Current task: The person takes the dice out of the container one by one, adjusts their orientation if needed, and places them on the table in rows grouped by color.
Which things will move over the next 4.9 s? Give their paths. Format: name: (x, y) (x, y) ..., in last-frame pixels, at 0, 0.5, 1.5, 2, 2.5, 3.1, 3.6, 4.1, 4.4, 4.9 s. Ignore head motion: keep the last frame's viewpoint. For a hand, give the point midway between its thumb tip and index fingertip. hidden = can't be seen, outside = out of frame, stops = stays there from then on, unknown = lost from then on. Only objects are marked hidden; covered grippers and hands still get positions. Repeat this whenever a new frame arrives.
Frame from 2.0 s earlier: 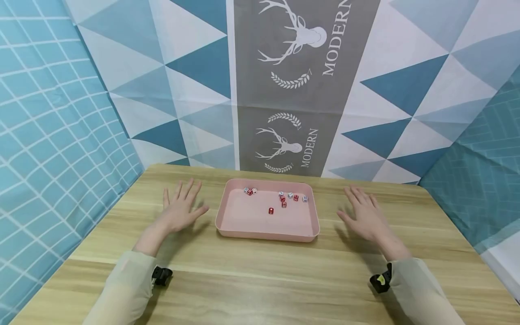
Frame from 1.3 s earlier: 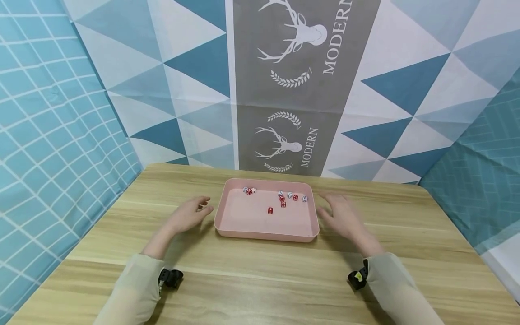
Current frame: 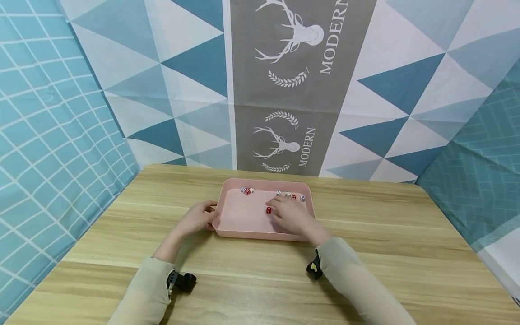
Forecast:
red die: (269, 210) (268, 213) (273, 217) (270, 218) (265, 221) (256, 228) (245, 237) (234, 243) (229, 247) (230, 252)
right hand: (264, 210) (259, 216) (266, 221) (262, 222) (256, 224) (246, 231) (237, 239) (226, 247) (220, 251) (221, 259)

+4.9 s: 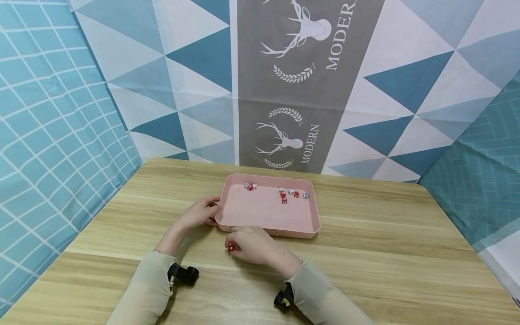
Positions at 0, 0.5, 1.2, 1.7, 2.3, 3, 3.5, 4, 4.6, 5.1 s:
red die: (284, 200) (284, 200) (284, 200) (284, 200) (284, 201) (284, 202) (284, 202) (286, 207) (284, 208) (279, 212)
right hand: (224, 254) (225, 259) (229, 245) (249, 221) (270, 206) (275, 203) (275, 204) (280, 211) (278, 211) (272, 215)

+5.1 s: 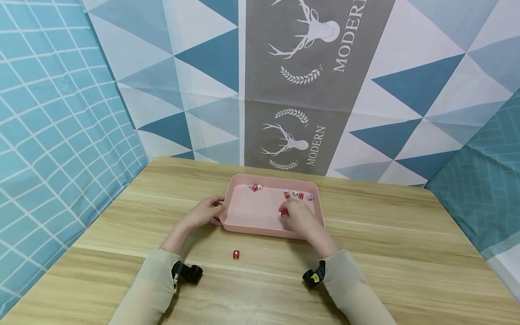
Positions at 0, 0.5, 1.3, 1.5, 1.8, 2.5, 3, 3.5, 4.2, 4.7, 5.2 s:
red die: (284, 213) (280, 215) (271, 221) (269, 223) (265, 226) (256, 237) (252, 243) (250, 250) (247, 255) stops
right hand: (277, 216) (273, 217) (264, 223) (261, 226) (257, 227) (250, 240) (246, 245) (244, 253) (240, 259) (240, 258) (255, 235)

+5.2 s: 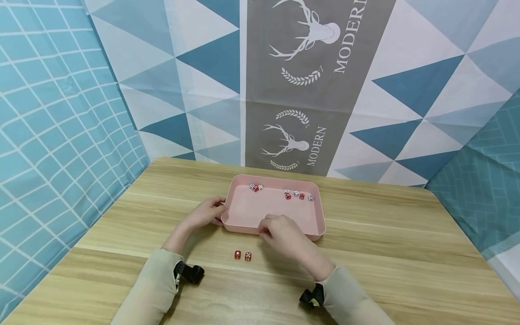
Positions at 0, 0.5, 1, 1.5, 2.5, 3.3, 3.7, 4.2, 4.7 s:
red die: (301, 196) (301, 196) (303, 197) (303, 198) (302, 199) (302, 202) (301, 204) (298, 205) (293, 207)
right hand: (256, 235) (281, 212) (289, 205) (296, 200) (294, 199) (295, 203) (293, 204) (290, 207) (285, 209)

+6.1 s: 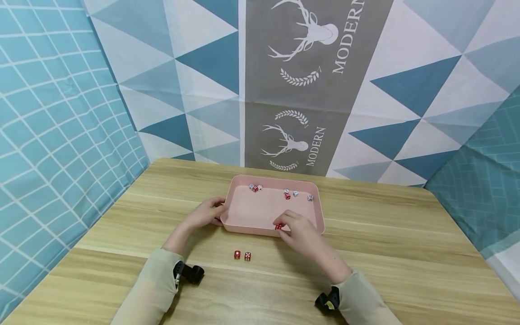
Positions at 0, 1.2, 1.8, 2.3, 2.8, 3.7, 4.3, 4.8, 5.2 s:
red die: (279, 227) (260, 252) (259, 255) stops
right hand: (271, 229) (250, 258) (249, 261) (253, 252) unknown

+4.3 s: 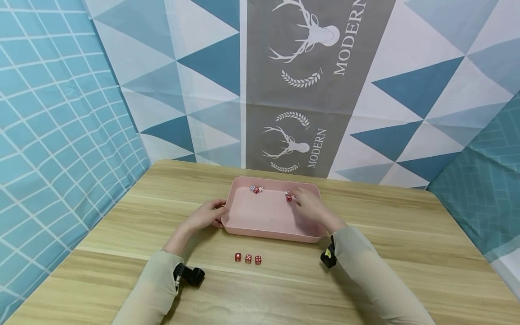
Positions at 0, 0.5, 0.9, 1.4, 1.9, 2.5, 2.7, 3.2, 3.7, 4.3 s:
red die: (289, 199) (290, 201) (294, 205) (296, 206) (295, 208) (292, 212) (292, 214) (288, 223) (283, 233) (273, 246)
right hand: (287, 199) (285, 202) (288, 210) (289, 211) (287, 212) (285, 213) (285, 215) (282, 225) (275, 236) (266, 249)

